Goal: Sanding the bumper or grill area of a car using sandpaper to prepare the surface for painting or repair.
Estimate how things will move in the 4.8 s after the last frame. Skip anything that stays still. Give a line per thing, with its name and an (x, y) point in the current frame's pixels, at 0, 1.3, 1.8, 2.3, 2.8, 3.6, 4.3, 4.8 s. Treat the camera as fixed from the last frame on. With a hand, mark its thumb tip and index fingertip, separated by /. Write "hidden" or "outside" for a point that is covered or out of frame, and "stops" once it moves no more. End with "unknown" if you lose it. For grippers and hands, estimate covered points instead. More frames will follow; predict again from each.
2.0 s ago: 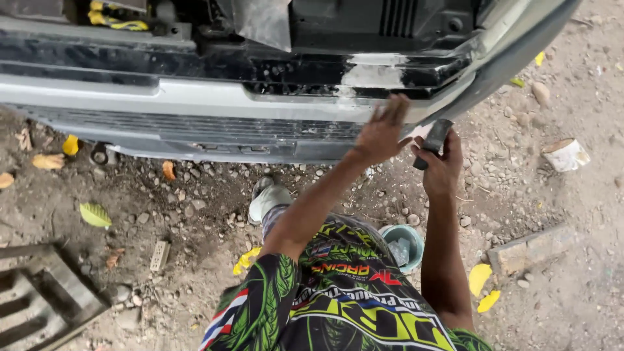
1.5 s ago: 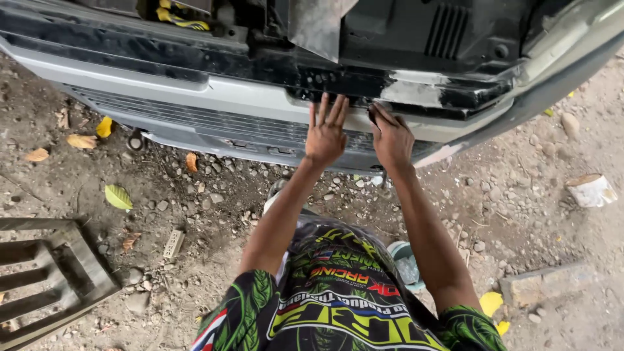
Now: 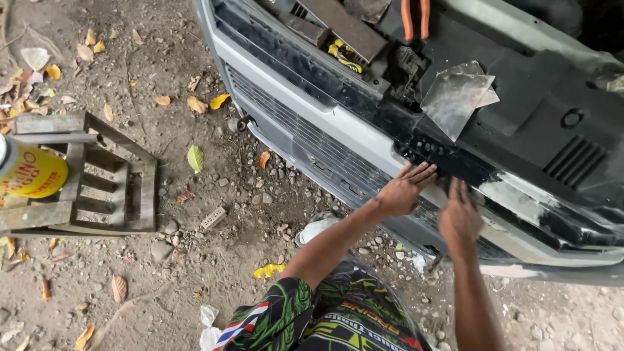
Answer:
small gray sandpaper piece: (450, 185) (469, 210) (501, 227) (461, 212) (464, 212) (461, 211) (450, 207) (444, 201)
left hand: (414, 203)/(435, 171) (433, 201)/(440, 179) (470, 240)/(495, 218) (409, 201)/(421, 175) (406, 207)/(425, 180) (399, 204)/(423, 180) (398, 202)/(424, 178) (392, 201)/(421, 177)
right hand: (441, 202)/(455, 174) (466, 228)/(482, 203) (494, 245)/(513, 221) (460, 230)/(472, 203) (461, 225)/(474, 205) (460, 226)/(476, 203) (465, 221)/(484, 217) (444, 219)/(462, 200)

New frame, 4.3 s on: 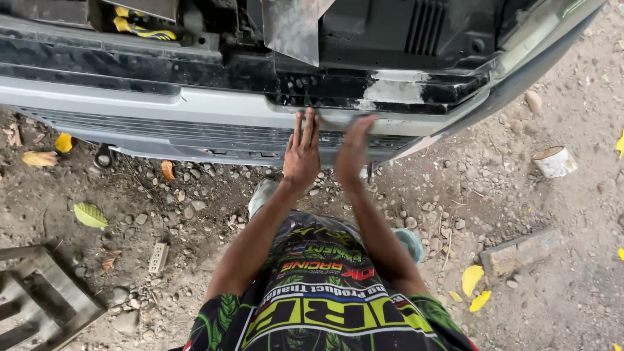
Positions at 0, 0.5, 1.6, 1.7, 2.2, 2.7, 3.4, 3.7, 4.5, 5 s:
small gray sandpaper piece: (353, 127) (347, 124) (452, 167) (451, 164) (439, 151) (439, 123) (435, 97) (411, 95) (353, 116) (390, 121)
left hand: (307, 149)/(314, 114) (301, 152)/(311, 115) (395, 144)/(400, 113) (389, 134)/(383, 113) (372, 100)/(376, 108) (386, 110)/(392, 115) (374, 108)/(381, 116) (375, 112)/(376, 115) (332, 115)/(335, 114) (340, 123)/(316, 113)
right hand: (372, 133)/(383, 121) (355, 140)/(360, 114) (439, 179)/(459, 155) (439, 177)/(457, 153) (439, 162)/(439, 144) (439, 137)/(438, 121) (436, 105)/(445, 94) (420, 95)/(413, 78) (347, 118)/(348, 111) (387, 120)/(383, 114)

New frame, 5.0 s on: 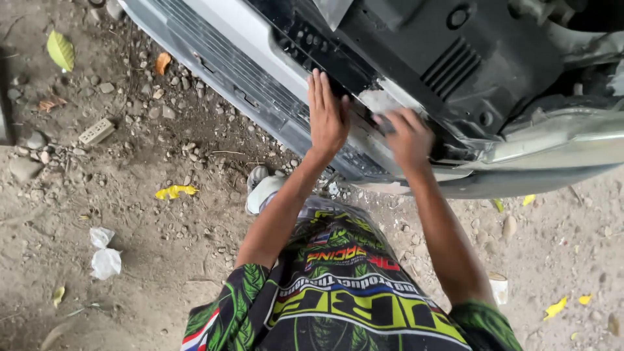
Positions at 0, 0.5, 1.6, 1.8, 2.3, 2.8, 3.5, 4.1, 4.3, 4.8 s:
small gray sandpaper piece: (385, 124) (479, 158) (505, 144) (497, 149) (468, 161) (467, 158) (471, 150) (299, 93) (271, 84) (211, 13)
smaller speckled metal spreader sheet: outside outside outside outside outside outside outside outside (377, 1) (360, 35)
left hand: (342, 98)/(326, 74) (406, 173)/(408, 161) (327, 94)/(323, 72) (380, 149)/(375, 124) (314, 100)/(292, 80) (354, 116)/(356, 108) (360, 101)/(357, 69) (274, 91)/(279, 92) (248, 85)/(252, 85) (185, 15)/(190, 19)
right hand: (383, 122)/(383, 113) (479, 153)/(488, 148) (513, 147)/(524, 133) (502, 149)/(514, 134) (475, 160)/(477, 145) (475, 161)/(479, 146) (478, 152)/(489, 135) (336, 20)/outside (321, 8)/outside outside

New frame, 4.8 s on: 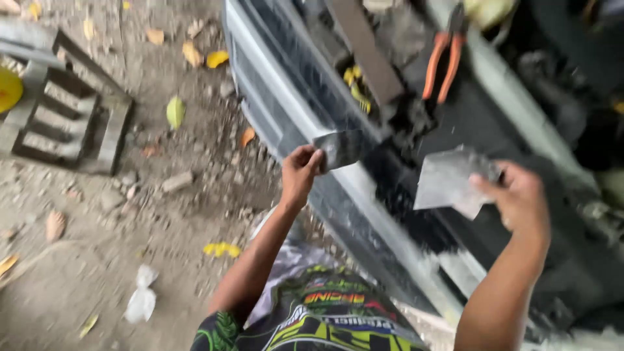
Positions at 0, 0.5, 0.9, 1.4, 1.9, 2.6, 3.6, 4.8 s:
small gray sandpaper piece: (338, 149) (362, 32) (366, 36) stops
larger gray metal spreader sheet: (453, 179) (391, 126) (369, 107) (386, 167) (337, 218) (300, 217) (315, 197) (290, 210)
smaller speckled metal spreader sheet: (469, 205) (383, 145) (342, 111) (331, 109) (272, 204) (226, 198) (270, 204) (240, 193)
left hand: (319, 151)/(320, 152) (338, 26)/(334, 23) (334, 99)/(338, 101) (318, 123)/(313, 124) (256, 191)/(296, 193) (224, 168)/(286, 176) (282, 190)/(306, 184) (238, 164)/(302, 174)
right hand: (475, 175)/(482, 163) (409, 138)/(419, 129) (386, 129)/(393, 122) (375, 166)/(398, 165) (342, 222)/(354, 209) (286, 222)/(307, 208) (300, 195)/(309, 193) (282, 208)/(302, 193)

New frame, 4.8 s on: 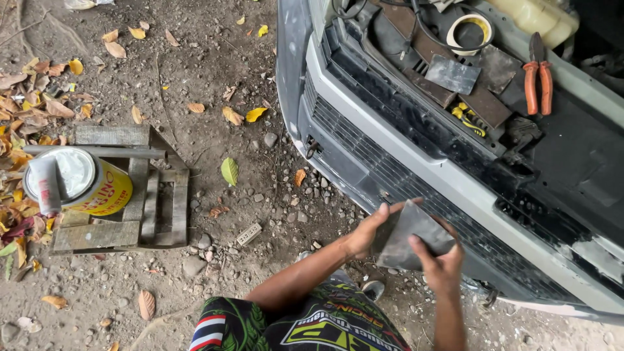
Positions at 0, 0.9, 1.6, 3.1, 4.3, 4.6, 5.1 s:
larger gray metal spreader sheet: (413, 238) (391, 244) (417, 257) (388, 249) (420, 253) (407, 266) (419, 243)
smaller speckled metal spreader sheet: (386, 232) (402, 208) (374, 256) (401, 206) (387, 224) (398, 223) (401, 214)
left hand: (383, 206)/(422, 202) (398, 199)/(416, 197) (380, 199)/(401, 244) (383, 184)/(416, 184) (396, 211)/(397, 209) (393, 216)/(399, 205) (372, 198)/(365, 215)
right hand: (411, 238)/(423, 220) (399, 239)/(410, 227) (425, 257)/(432, 235) (392, 242)/(410, 226) (421, 238)/(425, 225) (414, 261)/(421, 235) (417, 251)/(416, 247)

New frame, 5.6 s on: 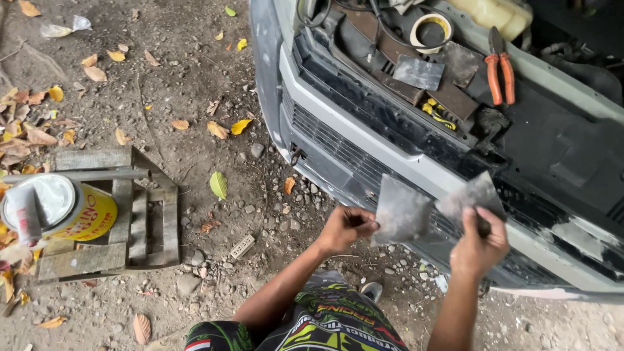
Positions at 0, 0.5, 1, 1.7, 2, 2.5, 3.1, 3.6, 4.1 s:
larger gray metal spreader sheet: (402, 210) (387, 197) (367, 238) (375, 208) (365, 206) (369, 192) (368, 211) (378, 180) (371, 203)
smaller speckled metal spreader sheet: (471, 202) (419, 216) (412, 223) (424, 212) (398, 217) (375, 238) (403, 204) (433, 195) (424, 205)
left hand: (375, 227)/(377, 224) (386, 229)/(383, 230) (379, 214)/(394, 217) (368, 198)/(396, 195) (361, 190)/(394, 192) (356, 187)/(379, 166) (345, 174)/(400, 174) (366, 178)/(363, 182) (359, 181)/(389, 177)
right hand: (464, 213)/(475, 208) (414, 223)/(431, 206) (406, 233)/(413, 211) (409, 224)/(428, 206) (383, 233)/(403, 213) (378, 234)/(395, 218) (395, 205)/(410, 186) (425, 202)/(450, 184) (415, 208)/(436, 188)

